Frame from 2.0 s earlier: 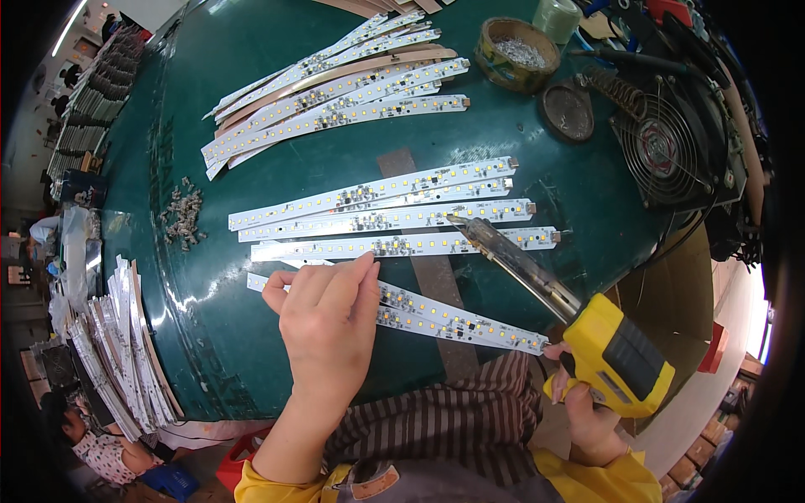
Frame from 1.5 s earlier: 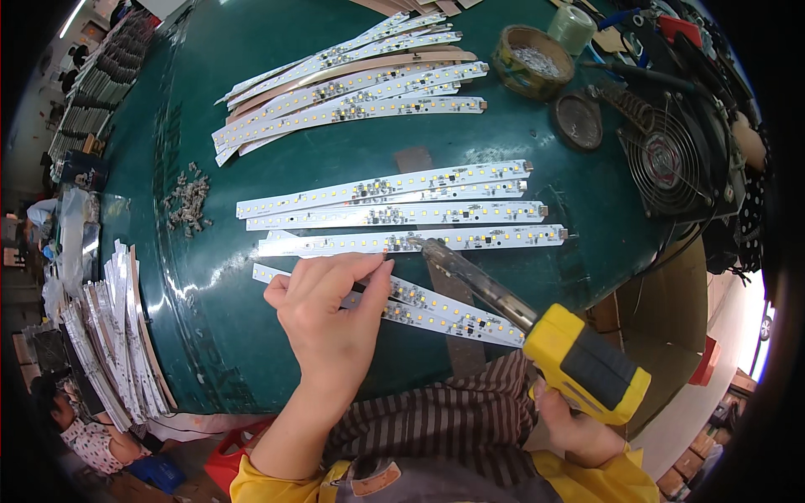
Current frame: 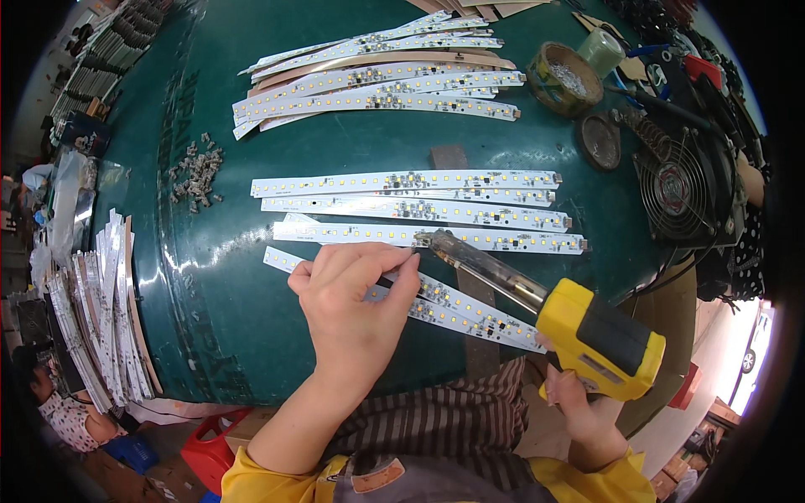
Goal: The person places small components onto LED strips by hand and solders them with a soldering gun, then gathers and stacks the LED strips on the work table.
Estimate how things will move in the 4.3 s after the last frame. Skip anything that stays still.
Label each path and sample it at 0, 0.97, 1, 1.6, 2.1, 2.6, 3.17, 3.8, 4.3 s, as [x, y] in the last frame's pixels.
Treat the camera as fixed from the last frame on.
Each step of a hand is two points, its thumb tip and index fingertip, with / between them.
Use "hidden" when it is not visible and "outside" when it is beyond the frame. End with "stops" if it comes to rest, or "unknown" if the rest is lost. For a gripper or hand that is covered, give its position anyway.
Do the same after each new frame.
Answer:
yellow soldering gun: [585, 327] [587, 230] [582, 229] [604, 291] [594, 325] [593, 343] [612, 337] [614, 305] [600, 304]
white LED strip: [428, 236] [422, 236] [421, 235] [402, 268] [407, 277] [411, 284] [411, 292] stops
small gray component: hidden hidden hidden [225, 197] [377, 213] [395, 222] [392, 222] [395, 222] [393, 234]
left hand: [408, 266]/[402, 262] [382, 267]/[380, 257] [370, 265]/[369, 255] [219, 201]/[216, 193] [354, 217]/[358, 205] [388, 235]/[384, 223] [382, 237]/[382, 222] [381, 237]/[384, 222] [380, 244]/[380, 233]
right hand: [547, 379]/[556, 336] [567, 273]/[604, 226] [564, 274]/[600, 228] [545, 332]/[584, 296] [524, 363]/[571, 324] [514, 378]/[552, 344] [544, 382]/[571, 331] [579, 355]/[584, 296] [564, 357]/[578, 287]

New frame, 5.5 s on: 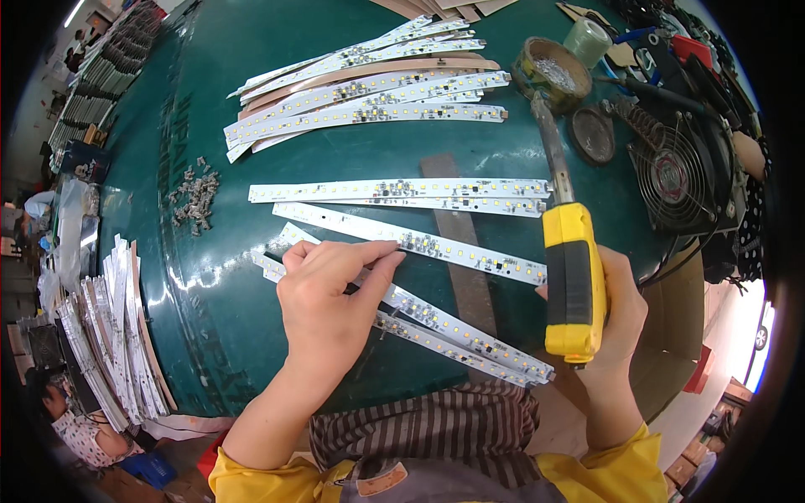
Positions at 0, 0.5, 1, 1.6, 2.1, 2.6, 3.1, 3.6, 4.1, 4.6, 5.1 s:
yellow soldering gun: [571, 264] [560, 281] [561, 288] [569, 289] [618, 302] [580, 308] [578, 312] [578, 310] [582, 301] [623, 290] [580, 290]
left hand: [392, 261]/[387, 251] [380, 265]/[381, 255] [384, 276]/[392, 255] [392, 271]/[390, 255] [391, 270]/[388, 263] [392, 266]/[389, 262] [392, 267]/[390, 262] [393, 268]/[393, 264] [392, 268]/[391, 266] [392, 269]/[391, 267] [386, 270]/[382, 266]
right hand: [552, 287]/[580, 250] [548, 302]/[578, 263] [546, 308]/[578, 267] [547, 307]/[578, 271] [569, 330]/[585, 295] [552, 362]/[566, 300] [549, 363]/[563, 306] [549, 358]/[550, 323] [555, 354]/[569, 297] [585, 341]/[593, 289] [561, 307]/[581, 279]

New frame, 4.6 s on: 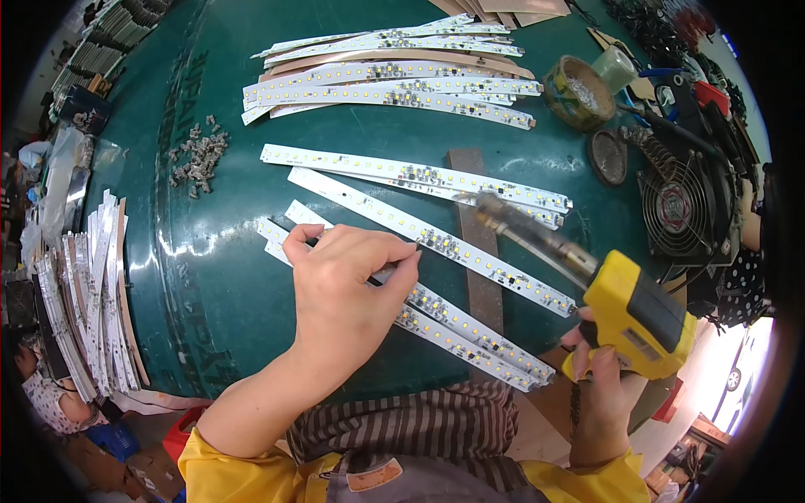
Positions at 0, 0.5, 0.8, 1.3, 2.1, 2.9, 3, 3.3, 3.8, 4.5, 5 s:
yellow soldering gun: [626, 306] [584, 301] [621, 307] [590, 328] [558, 199] [549, 226] [569, 237] [580, 231] [589, 216] [614, 255] [611, 266]
white LED strip: [430, 235] [427, 234] [428, 239] [415, 258] [412, 268] stops
white LED strip: [425, 186] [425, 186] [425, 186] [425, 186] [425, 186] [409, 182] [412, 184] [415, 181] [409, 184] stops
small gray component: [419, 248] [419, 246] [423, 246] [406, 267] hidden hidden hidden hidden hidden hidden hidden
small gray component: hidden hidden hidden hidden [204, 198] [304, 162] [257, 158] [239, 170] [412, 207] [393, 191] [391, 189]
left hand: [406, 258]/[407, 255] [399, 258]/[396, 253] [394, 265]/[388, 253] [195, 199]/[189, 191] [199, 208]/[193, 203] [289, 175]/[295, 159] [245, 166]/[247, 155] [232, 179]/[231, 165] [396, 217]/[395, 195] [386, 206]/[380, 186] [381, 200]/[381, 183]
right hand: [588, 350]/[598, 302] [564, 316]/[586, 291] [563, 340]/[589, 307] [539, 371]/[566, 326] [559, 237]/[582, 196] [539, 260]/[573, 218] [543, 275]/[583, 229] [561, 258]/[590, 225] [553, 270]/[588, 222] [568, 282]/[594, 245] [552, 299]/[589, 257]

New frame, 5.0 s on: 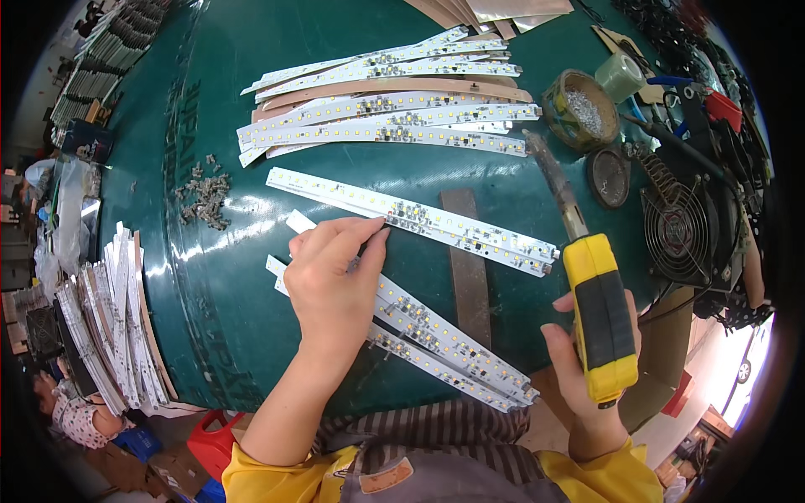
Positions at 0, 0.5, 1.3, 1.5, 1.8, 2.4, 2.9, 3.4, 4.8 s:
yellow soldering gun: [599, 302] [591, 315] [547, 295] [545, 296] [554, 295] [549, 294] [586, 290] [606, 259] [579, 290]
left hand: [378, 236]/[376, 220] [382, 238]/[388, 224] [378, 238]/[346, 195] [378, 239]/[342, 191] [379, 240]/[341, 188] [379, 239]/[341, 188] [381, 241]/[344, 191] [383, 244]/[350, 190] [226, 221]/[220, 216]
right hand: [538, 329]/[576, 293] [534, 352]/[562, 309] [520, 343]/[530, 308] [519, 344]/[531, 308] [520, 342]/[530, 308] [519, 340]/[529, 300] [540, 341]/[550, 293] [532, 320]/[573, 271] [530, 350]/[587, 283]

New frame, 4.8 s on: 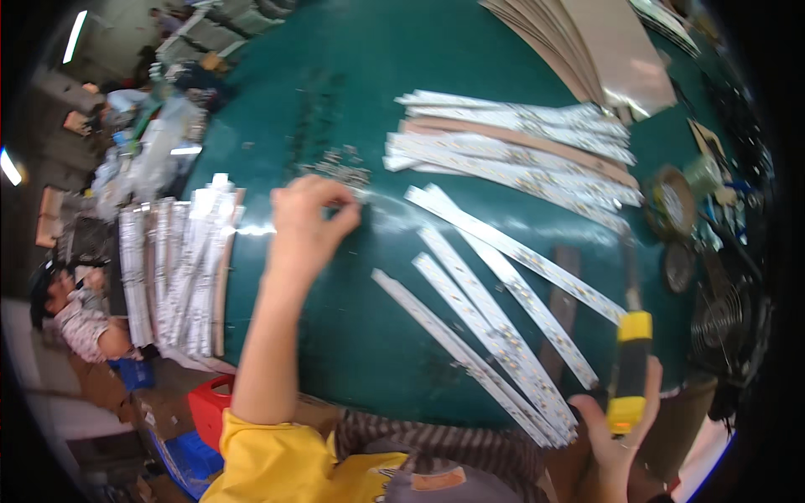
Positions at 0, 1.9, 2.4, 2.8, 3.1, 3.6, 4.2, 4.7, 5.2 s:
yellow soldering gun: [631, 358] [626, 323] [619, 342] [617, 344] [615, 344] [616, 341] [657, 364] [626, 357] [625, 360]
small gray component: hidden [417, 250] [526, 263] [521, 260] [525, 261] stops
left hand: [353, 212]/[348, 205] [413, 258]/[409, 245] [515, 271]/[519, 261] [510, 271]/[516, 251] [511, 269]/[521, 254] [515, 272]/[530, 262] [515, 275]/[514, 228] [516, 277]/[514, 220] [513, 275]/[514, 227]
right hand: [578, 402]/[639, 354] [612, 340]/[639, 318] [604, 355]/[633, 333] [600, 357]/[631, 335] [598, 358]/[630, 336] [599, 356]/[631, 332] [612, 384]/[636, 353] [594, 394]/[617, 355] [597, 392]/[613, 360]

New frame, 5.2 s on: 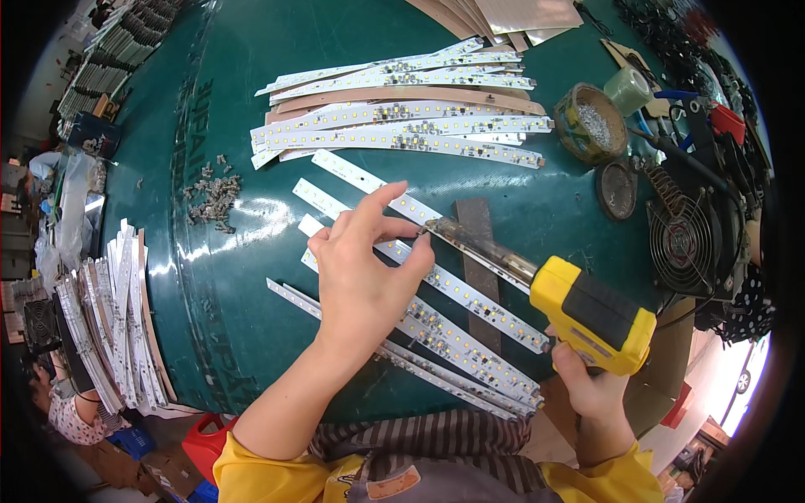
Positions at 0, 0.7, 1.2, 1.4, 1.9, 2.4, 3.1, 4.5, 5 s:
yellow soldering gun: [577, 308] [596, 304] [617, 300] [621, 289] [592, 275] [590, 303] [581, 304] [566, 291] [578, 296]
left hand: [414, 243]/[400, 190] [414, 244]/[412, 226] [415, 241]/[413, 226] [415, 240]/[417, 226] [415, 243]/[420, 235] [418, 244]/[398, 205] [415, 243]/[396, 191] [412, 241]/[405, 198] [415, 244]/[406, 195]
right hand: [552, 350]/[562, 310] [568, 346]/[585, 299] [567, 348]/[590, 296] [546, 339]/[585, 292] [553, 310]/[590, 278] [565, 352]/[582, 300] [556, 351]/[570, 304] [546, 317]/[578, 285] [552, 317]/[584, 287]

